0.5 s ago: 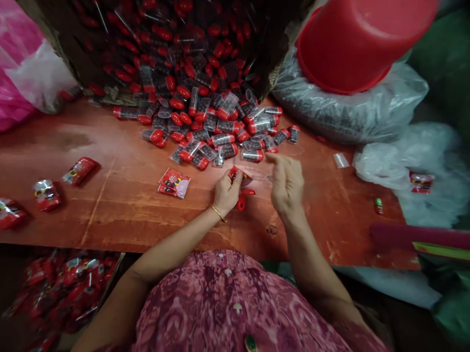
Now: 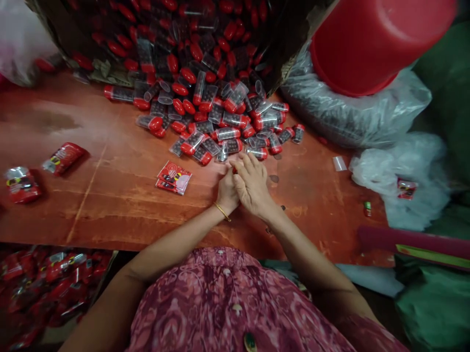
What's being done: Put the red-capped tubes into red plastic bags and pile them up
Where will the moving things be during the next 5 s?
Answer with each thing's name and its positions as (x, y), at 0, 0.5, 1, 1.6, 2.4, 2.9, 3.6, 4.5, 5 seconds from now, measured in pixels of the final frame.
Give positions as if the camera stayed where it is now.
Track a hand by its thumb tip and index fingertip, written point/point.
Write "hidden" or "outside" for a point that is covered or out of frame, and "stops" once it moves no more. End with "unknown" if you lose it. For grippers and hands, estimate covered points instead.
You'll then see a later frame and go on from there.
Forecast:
red-capped clear tube: (240, 197) (239, 194) (238, 191) (245, 206) (251, 211) (251, 208) (249, 199) (238, 193) hidden
red printed plastic bag: (241, 172) (239, 170) (237, 168) (235, 170) (225, 181) (225, 182) (234, 179) (219, 178) (220, 183)
right hand: (234, 177)/(228, 160) (233, 176)/(231, 152) (246, 200)/(245, 185) (250, 207)/(245, 206) (265, 211)/(258, 205) (263, 208)/(256, 202) (258, 200)/(251, 193) (241, 192)/(234, 193) (232, 196)/(232, 204)

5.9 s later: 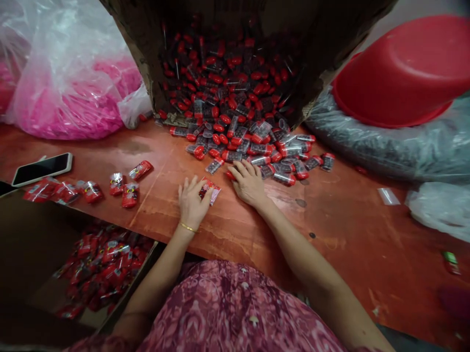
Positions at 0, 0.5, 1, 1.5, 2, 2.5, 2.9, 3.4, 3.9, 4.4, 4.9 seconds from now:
red-capped clear tube: (232, 175) (254, 185) (255, 190) (255, 194) (255, 201) (251, 210) (252, 209) (251, 206) hidden hidden hidden
red printed plastic bag: (210, 192) (209, 191) (232, 182) (230, 185) (227, 186) (234, 190) (238, 193) (237, 189) (232, 189) (220, 192) (137, 207)
right hand: (233, 181)/(227, 168) (244, 185)/(243, 181) (237, 185)/(245, 186) (244, 196)/(248, 188) (252, 204)/(250, 204) (258, 210)/(250, 215) (257, 209)/(251, 214) (256, 205)/(248, 206) (246, 199)/(242, 205) (227, 198)/(239, 207) (255, 184)/(255, 177)

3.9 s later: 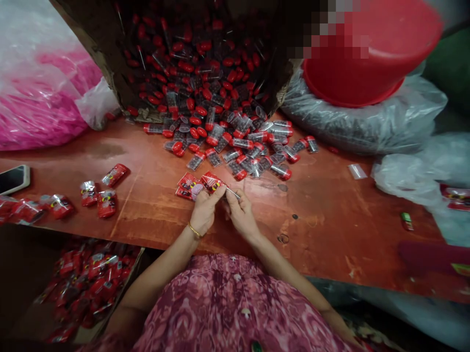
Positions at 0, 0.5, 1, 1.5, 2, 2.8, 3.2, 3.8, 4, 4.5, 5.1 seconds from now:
red printed plastic bag: (214, 184) (203, 188) (115, 216) stops
red-capped clear tube: hidden hidden (235, 168) (238, 176) (240, 176) (245, 177) (245, 177) (255, 195) (256, 196) (257, 195) (250, 204)
red printed plastic bag: (188, 187) (188, 187) (188, 187) (197, 180) (197, 178) (214, 169) (223, 171) (223, 176) (232, 178) (230, 183) (233, 189)
left hand: (227, 185)/(223, 190) (214, 187)/(217, 191) (159, 191)/(166, 189) (198, 182)/(192, 169) (199, 176)/(198, 172) (205, 178)/(201, 175) (209, 176)/(210, 184) (223, 174)/(217, 184) (231, 177)/(223, 188) (229, 179)/(223, 188) (233, 184)/(228, 196)
right hand: (228, 192)/(226, 198) (210, 194)/(223, 200) (238, 175)/(238, 169) (241, 179)/(239, 173) (228, 185)/(227, 181) (222, 169)/(220, 181) (221, 174)/(219, 187) (265, 194)/(254, 189) (258, 194)/(265, 198) (260, 198)/(258, 193) (255, 203)/(250, 200)

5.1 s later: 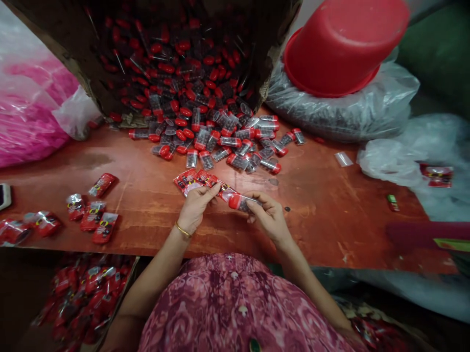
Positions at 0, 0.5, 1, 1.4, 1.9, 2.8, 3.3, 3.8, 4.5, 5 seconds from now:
red-capped clear tube: (241, 202) (239, 198) (236, 193) (230, 198) (222, 194) hidden hidden hidden hidden hidden
red printed plastic bag: (219, 190) (223, 182) (218, 182) (211, 183) (205, 175) (204, 180) (194, 190) (203, 184) (110, 202) (105, 199)
red-capped clear tube: hidden hidden hidden hidden hidden hidden hidden hidden (234, 159) (245, 175)
left hand: (222, 184)/(219, 196) (233, 193)/(228, 187) (228, 186)/(223, 185) (227, 185)/(225, 185) (221, 184)/(224, 180) (217, 184)/(218, 187) (210, 192)/(207, 185) (212, 190)/(214, 196) (111, 193)/(132, 187) (206, 181)/(205, 176)
right hand: (245, 201)/(241, 198) (242, 198)/(239, 193) (236, 195)/(234, 190) (229, 198)/(227, 195) (220, 201)/(223, 198) (216, 194)/(221, 192) (208, 192)/(210, 186) (211, 198)/(219, 202) (227, 169)/(228, 160) (241, 185)/(242, 174)

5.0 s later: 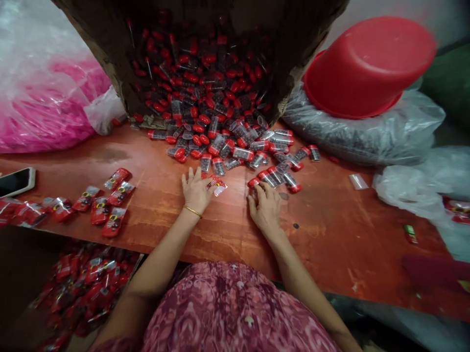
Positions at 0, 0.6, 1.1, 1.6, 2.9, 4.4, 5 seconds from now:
red-capped clear tube: (256, 186) (257, 188) (257, 188) (257, 185) (246, 215) (237, 200) hidden
red printed plastic bag: (217, 185) (213, 180) (225, 187) (226, 193) (232, 199) (234, 200) (233, 195)
left hand: (217, 186)/(216, 181) (218, 182)/(219, 177) (226, 190)/(224, 188) (227, 189)/(223, 194) (232, 194)/(231, 197) (243, 211)/(240, 207) (243, 199)/(239, 202)
right hand: (251, 195)/(253, 184) (229, 191)/(227, 186) (232, 188)/(228, 197) (244, 193)/(241, 190) (249, 217)/(244, 216) (237, 207)/(236, 197) (243, 211)/(238, 215)

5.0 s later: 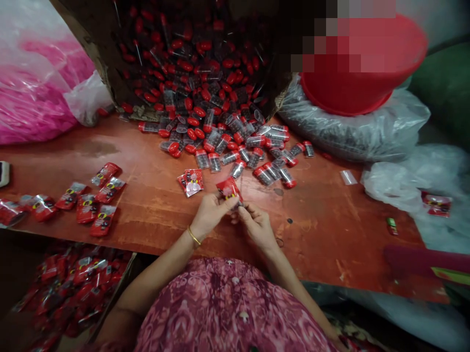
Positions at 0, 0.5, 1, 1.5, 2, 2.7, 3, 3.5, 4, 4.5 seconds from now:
red printed plastic bag: (230, 192) (167, 181) (83, 199) stops
red-capped clear tube: (262, 176) (262, 176) (251, 189) (251, 190) (255, 189) (255, 189) (254, 188) (247, 214) (244, 213) (241, 211)
red printed plastic bag: (192, 182) (192, 182) (192, 182) (192, 182) (205, 173) (228, 193) (223, 185) (233, 194) (229, 190) (229, 194)
left hand: (240, 196)/(235, 198) (169, 179)/(179, 183) (195, 181)/(191, 174) (196, 181)/(192, 173) (205, 176)/(204, 172) (231, 194)/(225, 195) (221, 184)/(218, 189) (233, 191)/(229, 196) (230, 188)/(227, 195) (233, 193)/(231, 194)
right hand: (239, 208)/(234, 211) (240, 185)/(242, 184) (253, 195)/(252, 184) (250, 195)/(252, 183) (225, 190)/(220, 184) (232, 196)/(227, 205) (253, 194)/(257, 183) (255, 210)/(244, 215) (251, 206)/(243, 215) (250, 208)/(240, 212)

